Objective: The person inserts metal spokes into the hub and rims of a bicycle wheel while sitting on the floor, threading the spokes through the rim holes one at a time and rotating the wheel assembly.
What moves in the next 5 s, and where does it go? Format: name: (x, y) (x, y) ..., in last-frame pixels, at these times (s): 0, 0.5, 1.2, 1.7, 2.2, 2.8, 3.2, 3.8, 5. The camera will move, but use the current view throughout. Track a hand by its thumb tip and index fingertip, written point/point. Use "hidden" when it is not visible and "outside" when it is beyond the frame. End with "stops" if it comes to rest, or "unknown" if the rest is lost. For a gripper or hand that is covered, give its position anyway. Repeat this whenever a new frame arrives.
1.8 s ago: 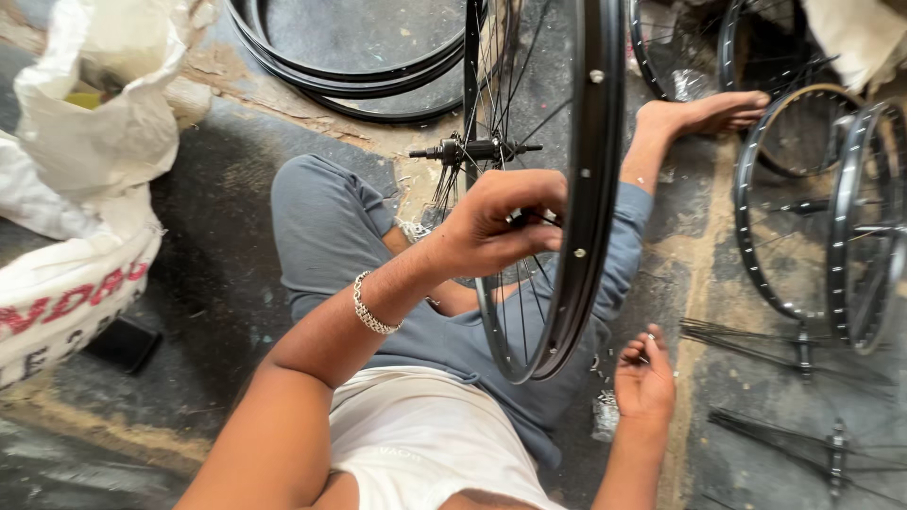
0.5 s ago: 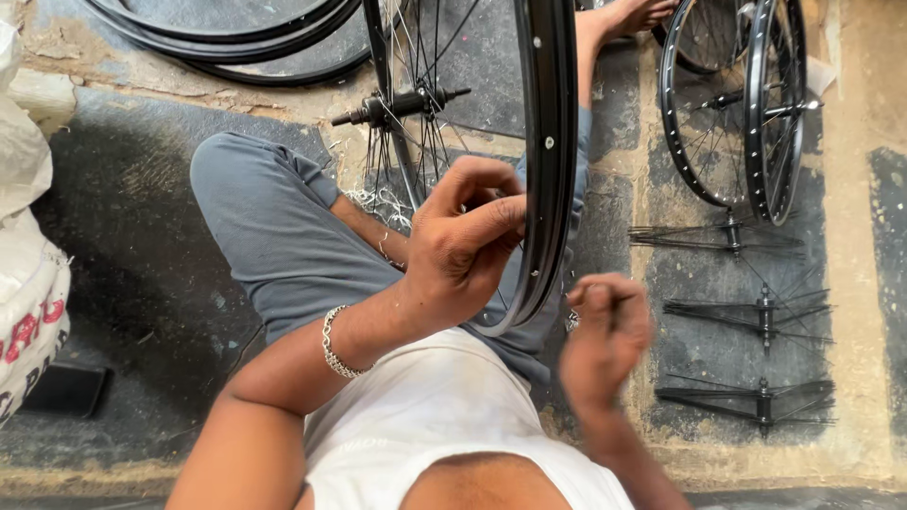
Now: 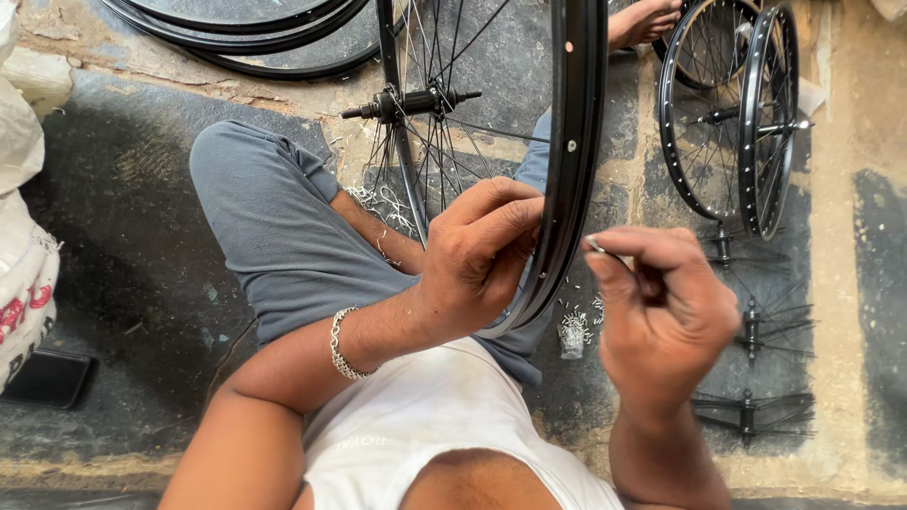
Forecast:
black spoked bicycle wheel: (475, 113) (463, 115) (460, 119) (458, 119) (455, 119) (457, 120) (455, 123) (458, 120) (457, 113)
small silver spoke nipple: (595, 246) (565, 235) hidden hidden hidden hidden hidden hidden hidden
left hand: (532, 227)/(556, 200) (531, 241)/(562, 210) (558, 236)/(567, 218) (560, 243)/(567, 219) (558, 238)/(568, 217) (554, 240)/(568, 216) (552, 245)/(564, 219) (557, 245)/(560, 228) (546, 221)/(553, 207)
right hand: (592, 249)/(611, 239) (565, 247)/(586, 234) (568, 247)/(586, 226) (575, 248)/(585, 229) (567, 247)/(591, 220) (568, 245)/(585, 222) (561, 245)/(576, 220) (581, 283)/(587, 257) (555, 306)/(536, 301)

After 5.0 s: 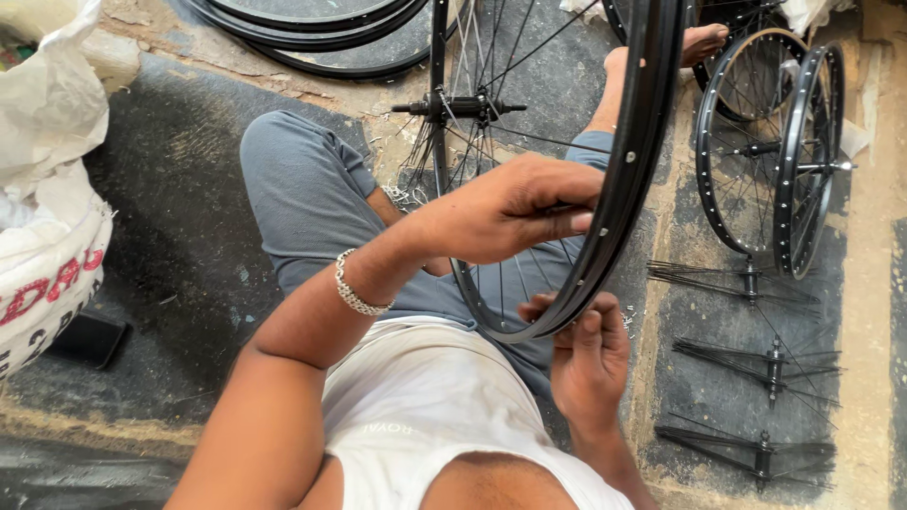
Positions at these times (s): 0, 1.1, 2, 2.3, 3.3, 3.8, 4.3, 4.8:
black spoked bicycle wheel: (517, 120) (518, 128) (572, 141) (561, 143) (562, 143) (556, 133) (553, 131) (547, 134)
left hand: (598, 231)/(604, 218) (545, 286)/(533, 259) (576, 307)/(583, 303) (573, 302)/(577, 294) (574, 307)/(569, 298) (568, 307)/(564, 297) (565, 307)/(567, 297) (566, 312)/(570, 303)
right hand: (592, 316)/(573, 309) (601, 318)/(587, 312) (660, 315)/(665, 308) (613, 330)/(627, 325) (568, 317)/(588, 309) (574, 320)/(588, 306) (567, 316)/(584, 312) (579, 314)/(587, 313)

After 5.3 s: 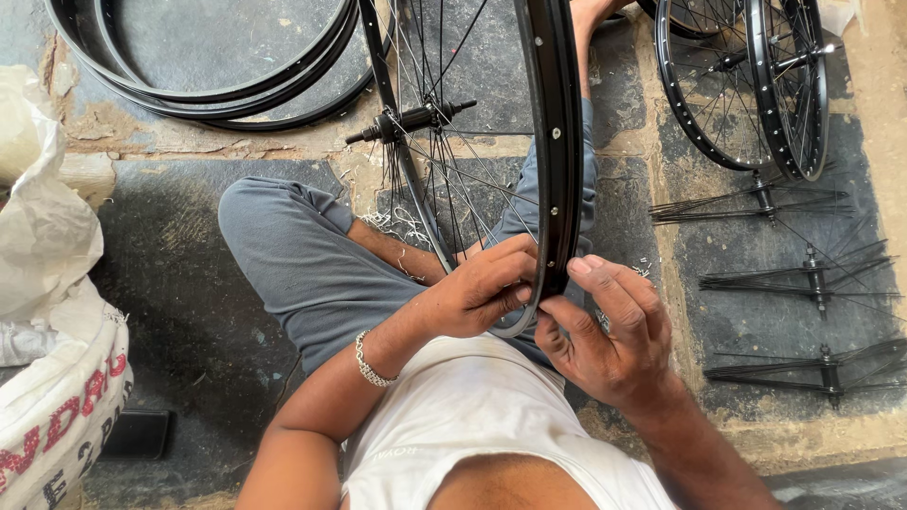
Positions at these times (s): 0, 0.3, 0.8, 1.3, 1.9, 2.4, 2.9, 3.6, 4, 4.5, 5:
black spoked bicycle wheel: (461, 125) (457, 127) (459, 128) (465, 127) (472, 129) (464, 127) (471, 125) (455, 127) (446, 108) (461, 87) (448, 84)
left hand: (536, 298)/(542, 284) (533, 297)/(530, 289) (533, 298)/(535, 288) (536, 297)/(544, 289) (547, 304)/(551, 292) (542, 304)/(549, 289) (533, 293)/(545, 283) (534, 296)/(540, 290) (520, 225)/(540, 191) (416, 189)/(395, 156) (438, 174)/(436, 194)
right hand: (534, 306)/(550, 295) (532, 307)/(549, 297) (533, 310)/(553, 301) (537, 308)/(559, 294) (553, 311)/(570, 304) (549, 310)/(575, 297) (504, 331)/(538, 287) (503, 328)/(528, 283) (520, 277)/(543, 246) (557, 226)/(587, 199) (533, 231)/(558, 208)

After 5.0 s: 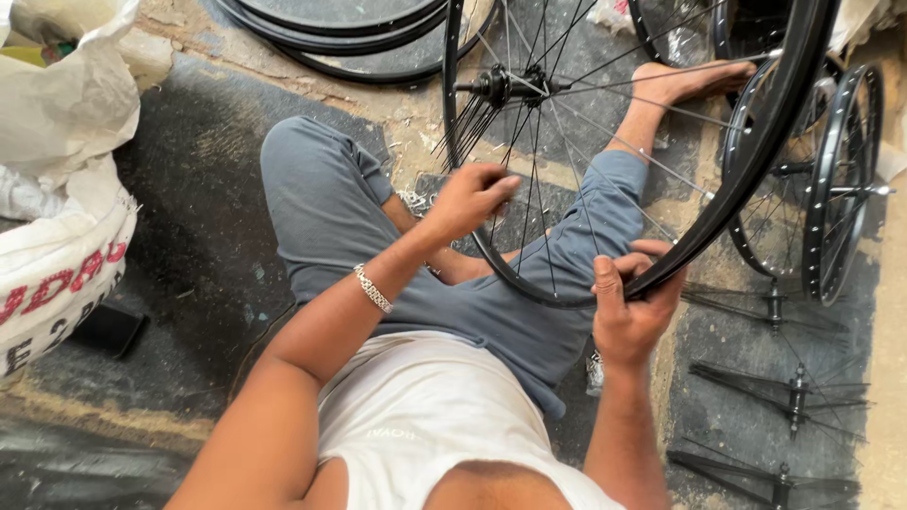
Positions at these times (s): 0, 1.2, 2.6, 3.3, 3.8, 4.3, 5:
black spoked bicycle wheel: (574, 99) (582, 112) (580, 112) (602, 128) (596, 138) (617, 149) (608, 136)
left hand: (518, 180)/(507, 198) (487, 118)/(484, 121) (484, 120)/(484, 119) (640, 237)/(654, 229) (576, 266)/(578, 245) (597, 293)/(609, 288) (599, 235)/(608, 248)
right hand: (604, 260)/(634, 247) (576, 273)/(582, 269) (580, 264)/(584, 261) (604, 263)/(624, 243) (640, 311)/(666, 286) (625, 328)/(627, 319) (610, 320)/(604, 317)

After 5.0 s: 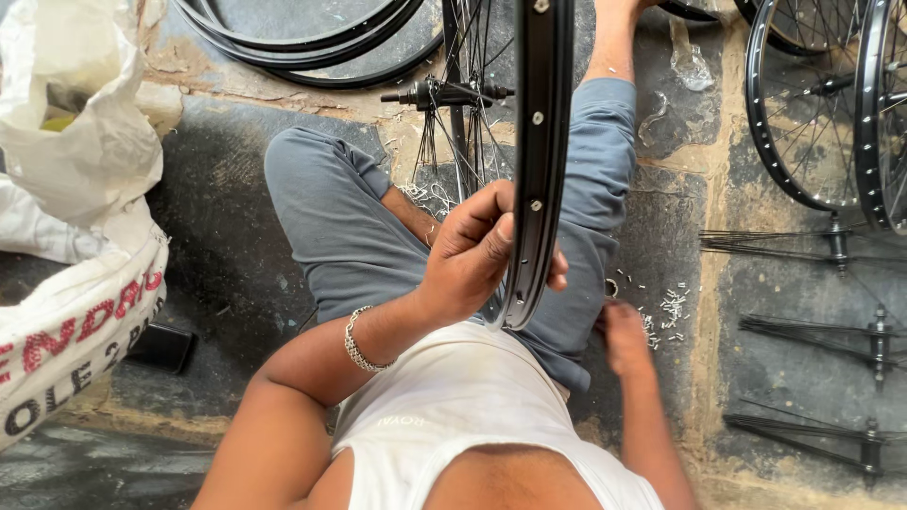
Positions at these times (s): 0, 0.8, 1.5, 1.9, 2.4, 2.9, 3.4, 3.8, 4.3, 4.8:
black spoked bicycle wheel: (496, 113) (481, 117) (480, 122) (484, 122) (474, 126) (467, 126) (477, 122) (488, 119) stops
small silver spoke nipple: hidden hidden (623, 261) (534, 283) hidden hidden hidden hidden hidden hidden
left hand: (503, 222)/(523, 233) (506, 256)/(532, 255) (502, 257)/(523, 262) (511, 259)/(531, 262) (510, 263)/(534, 263) (510, 269)/(538, 261) (524, 260)/(540, 261) (545, 251)/(554, 260) (529, 260)/(553, 261) (526, 262)/(556, 259)
right hand: (604, 300)/(599, 297) (600, 294)/(589, 283) (624, 266)/(634, 261) (523, 290)/(549, 280) (521, 292)/(534, 284) (521, 293)/(531, 285) (528, 290)/(542, 282) (537, 289)/(550, 282) (540, 292)/(550, 287) (546, 293)/(564, 284)

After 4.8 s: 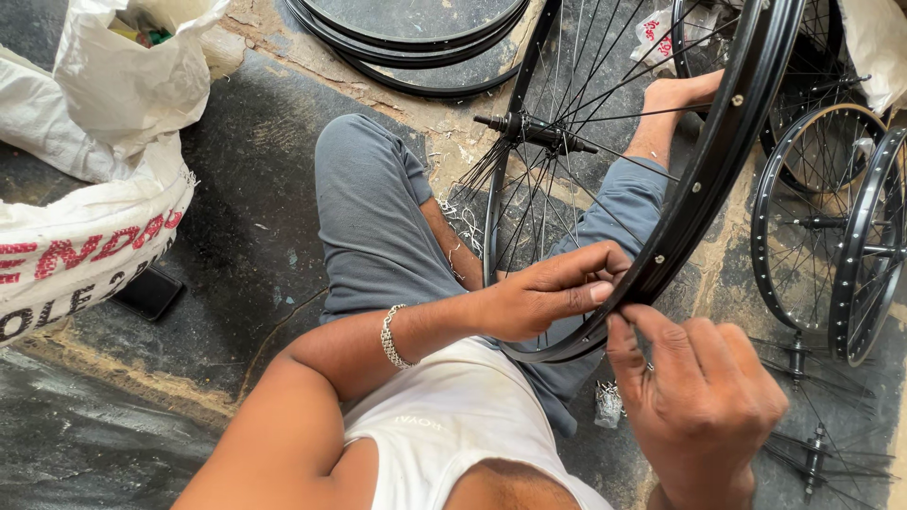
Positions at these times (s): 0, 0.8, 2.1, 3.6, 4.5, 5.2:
black spoked bicycle wheel: (602, 150) (604, 153) (590, 144) (618, 149) (619, 158) (617, 156)
left hand: (606, 288)/(629, 292) (615, 285)/(622, 301) (561, 301)/(554, 264) (594, 280)/(595, 297) (607, 283)/(603, 297) (606, 284)/(605, 302)
right hand: (620, 321)/(642, 316) (617, 319)/(635, 321) (627, 332)/(616, 312) (753, 255)/(744, 243) (604, 324)/(623, 323) (599, 317)/(623, 317)

